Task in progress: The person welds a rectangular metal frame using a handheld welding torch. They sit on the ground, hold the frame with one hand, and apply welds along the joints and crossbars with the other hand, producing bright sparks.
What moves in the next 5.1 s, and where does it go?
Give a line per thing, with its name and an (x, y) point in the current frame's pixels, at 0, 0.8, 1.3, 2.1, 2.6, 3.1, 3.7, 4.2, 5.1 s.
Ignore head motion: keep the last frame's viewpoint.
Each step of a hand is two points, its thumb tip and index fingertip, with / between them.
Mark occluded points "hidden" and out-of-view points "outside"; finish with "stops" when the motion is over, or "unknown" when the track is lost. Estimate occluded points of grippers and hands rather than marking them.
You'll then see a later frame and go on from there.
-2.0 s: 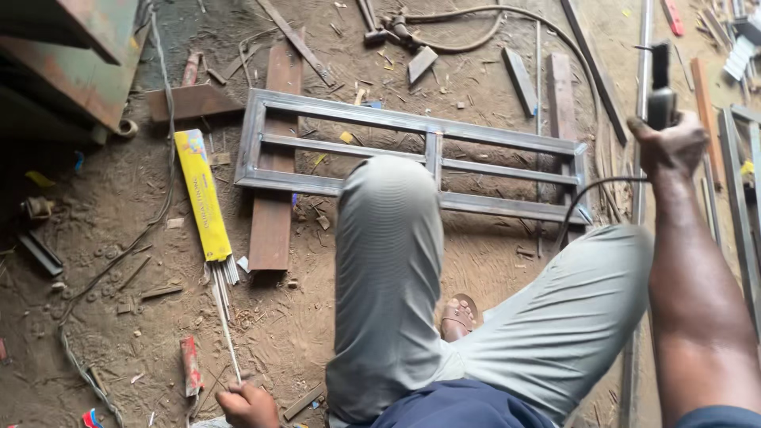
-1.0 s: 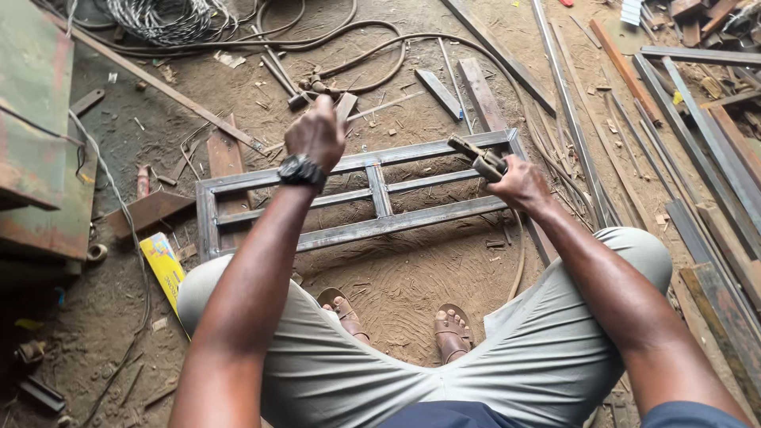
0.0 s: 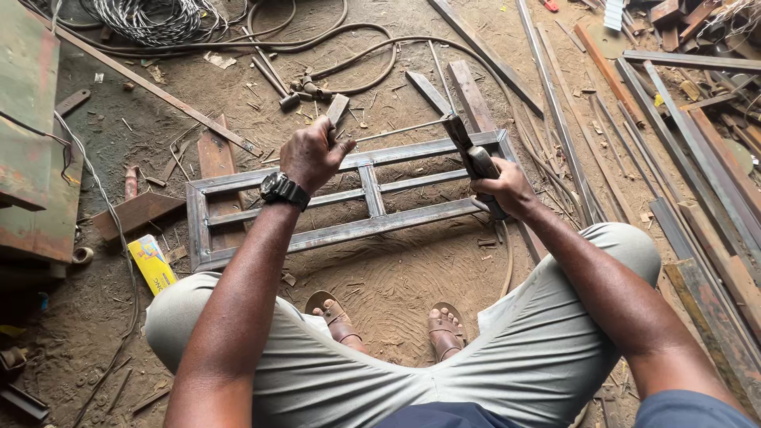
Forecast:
black welding electrode holder with cable: (477, 159) (469, 159) (421, 158) (470, 225) (446, 234) (430, 243) (425, 249) (421, 250) (431, 243)
thin welding rod: (378, 136) (355, 136) (314, 126) (403, 178) (386, 187) (380, 195) (376, 205) stops
thin welding rod: hidden hidden (183, 107) (220, 154) (371, 237) (396, 253) (394, 258) stops
left hand: (354, 143)/(331, 142) (340, 141)/(318, 135) (265, 139)/(219, 132) (276, 170)/(256, 174) (411, 274)/(391, 263) (439, 302)/(417, 281) (436, 306)/(414, 288) stops
right hand: (475, 183)/(482, 180) (462, 189)/(472, 175) (432, 179)/(418, 163) (455, 264)/(480, 227) (442, 278)/(464, 236) (424, 281)/(445, 249) (425, 288)/(439, 255) (425, 289)/(438, 255) (432, 284)/(445, 256)

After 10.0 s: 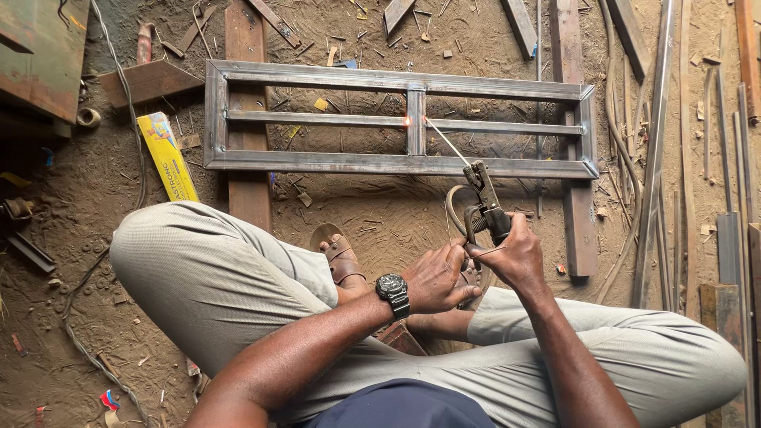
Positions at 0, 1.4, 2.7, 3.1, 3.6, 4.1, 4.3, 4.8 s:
black welding electrode holder with cable: (489, 206) (507, 204) (486, 208) (486, 210) (486, 211) (487, 210) (490, 208) (507, 202)
right hand: (468, 248)/(499, 221) (485, 238)/(508, 223) (466, 249)/(496, 223) (468, 252)/(497, 225) (470, 253)/(497, 225) (469, 254)/(499, 227) (469, 251)/(500, 228) (479, 238)/(500, 227)

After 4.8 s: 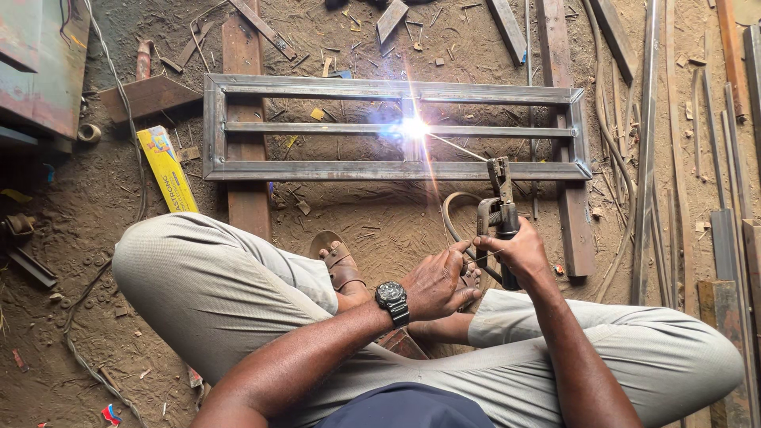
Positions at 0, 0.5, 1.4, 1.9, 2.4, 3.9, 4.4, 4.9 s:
black welding electrode holder with cable: (503, 204) (515, 196) (516, 212) stops
thin welding rod: (455, 146) (464, 128) (441, 169) stops
thin welding rod: (446, 231) (441, 224) (420, 254) (420, 259) (421, 260) (420, 260) hidden hidden
left hand: (476, 295)/(466, 251) (472, 279)/(452, 262) (417, 290)/(413, 285) stops
right hand: (477, 241)/(497, 230) (485, 235)/(512, 216) (508, 255)/(538, 210) stops

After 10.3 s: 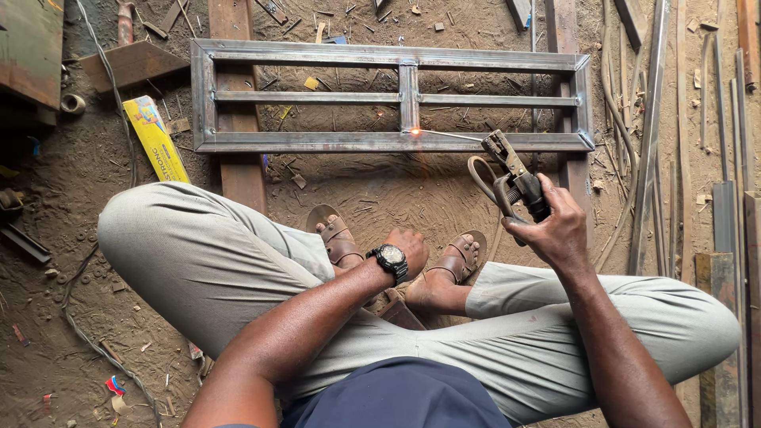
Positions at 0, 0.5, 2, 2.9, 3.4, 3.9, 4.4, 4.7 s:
black welding electrode holder with cable: (518, 177) (518, 178) outside (234, 10) (246, 17) stops
thin welding rod: (451, 136) (450, 138) hidden hidden (174, 0) stops
left hand: (421, 259)/(419, 255) (421, 257)/(419, 256) (293, 155)/(275, 166) outside outside outside outside outside
right hand: (506, 222)/(540, 175) (504, 224)/(539, 176) (289, 71)/(288, 4) (244, 57)/(267, 24) (252, 60)/(266, 21) stops

